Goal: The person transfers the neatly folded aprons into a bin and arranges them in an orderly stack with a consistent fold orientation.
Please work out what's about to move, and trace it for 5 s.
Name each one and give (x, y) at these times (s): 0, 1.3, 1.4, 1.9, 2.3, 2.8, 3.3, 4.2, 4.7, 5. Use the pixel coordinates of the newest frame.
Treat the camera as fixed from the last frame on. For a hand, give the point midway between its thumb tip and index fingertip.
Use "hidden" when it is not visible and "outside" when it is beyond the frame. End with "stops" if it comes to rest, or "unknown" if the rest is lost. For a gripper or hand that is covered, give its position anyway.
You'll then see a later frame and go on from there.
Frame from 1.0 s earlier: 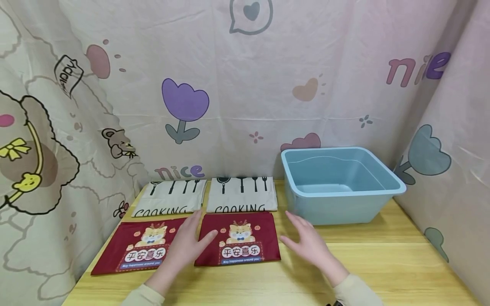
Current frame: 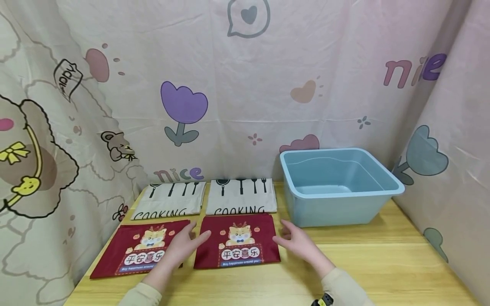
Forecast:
folded red apron with cat print: (238, 240) (238, 240) (238, 240) (237, 240) (236, 238) (229, 228) (222, 218) (244, 198) (269, 190) (287, 185)
left hand: (196, 229) (195, 234) (195, 235) (195, 237) (192, 235) (185, 226) (174, 216) (192, 196) (219, 187) (236, 181)
right hand: (273, 231) (270, 235) (270, 235) (269, 234) (267, 229) (264, 219) (260, 208) (285, 187) (311, 179) (327, 174)

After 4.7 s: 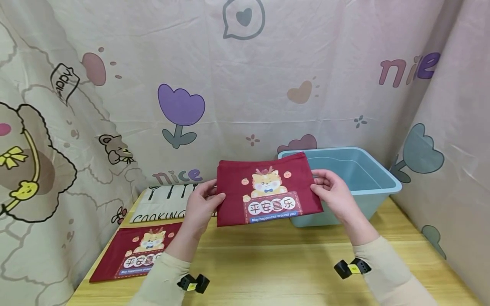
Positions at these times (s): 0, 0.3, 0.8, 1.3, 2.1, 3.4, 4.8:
folded red apron with cat print: (267, 190) (284, 185) (304, 181) (319, 172) (331, 162) (317, 189) (317, 189)
left hand: (217, 188) (234, 182) (255, 177) (271, 169) (288, 158) (297, 161) (288, 189)
right hand: (308, 179) (325, 174) (342, 169) (357, 161) (370, 152) (370, 154) (339, 176)

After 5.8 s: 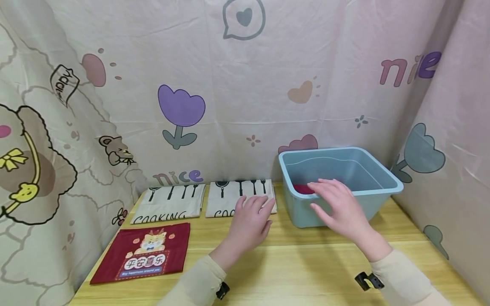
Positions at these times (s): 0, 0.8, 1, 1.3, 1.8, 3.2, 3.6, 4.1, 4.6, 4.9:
folded red apron with cat print: (143, 252) (143, 252) (143, 252) (143, 252) (143, 252) hidden (176, 248) (210, 245) (228, 243) (233, 243)
left hand: (267, 211) (216, 209) (201, 212) (183, 216) (160, 226) unknown
right hand: (307, 196) (282, 214) (277, 217) (270, 224) (267, 228) (232, 238) (238, 238) (249, 233) (260, 231) (262, 230)

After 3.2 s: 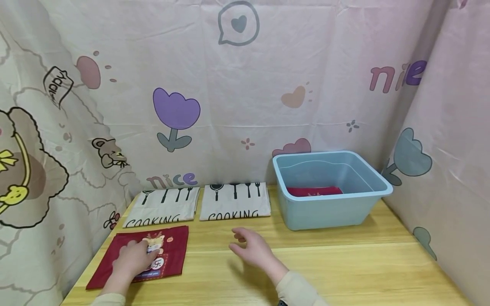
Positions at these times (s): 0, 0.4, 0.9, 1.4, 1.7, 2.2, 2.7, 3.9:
folded red apron with cat print: hidden (169, 251) (203, 247) (222, 246) (226, 246) stops
right hand: (226, 241) (232, 240) (243, 236) (254, 234) (256, 233) stops

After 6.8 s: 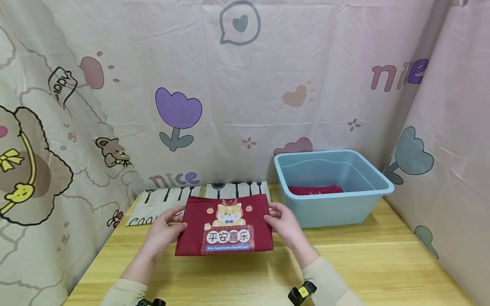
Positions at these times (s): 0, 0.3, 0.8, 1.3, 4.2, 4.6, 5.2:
folded red apron with cat print: (226, 224) (222, 221) (224, 212) (235, 206) (327, 163) (328, 162) (314, 188)
left hand: (178, 217) (173, 213) (173, 204) (184, 198) (285, 159) (290, 161) (289, 165)
right hand: (261, 212) (259, 207) (262, 198) (274, 190) (358, 148) unknown

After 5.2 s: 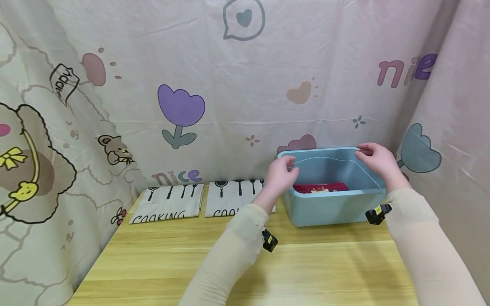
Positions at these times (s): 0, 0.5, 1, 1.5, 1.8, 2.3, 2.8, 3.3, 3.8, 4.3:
folded white COOKING apron: (240, 197) (240, 197) (240, 197) (240, 197) (240, 197) (240, 197) (241, 198) (241, 198) (241, 206) (240, 216)
left hand: (293, 163) (289, 171) (284, 180) (268, 187) (257, 192) (244, 200) (234, 205) (233, 211) (233, 220) (232, 232)
right hand: (356, 149) (348, 153) (343, 159) (335, 162) (329, 166) (314, 176) (298, 186) (277, 202) (265, 214) (267, 218)

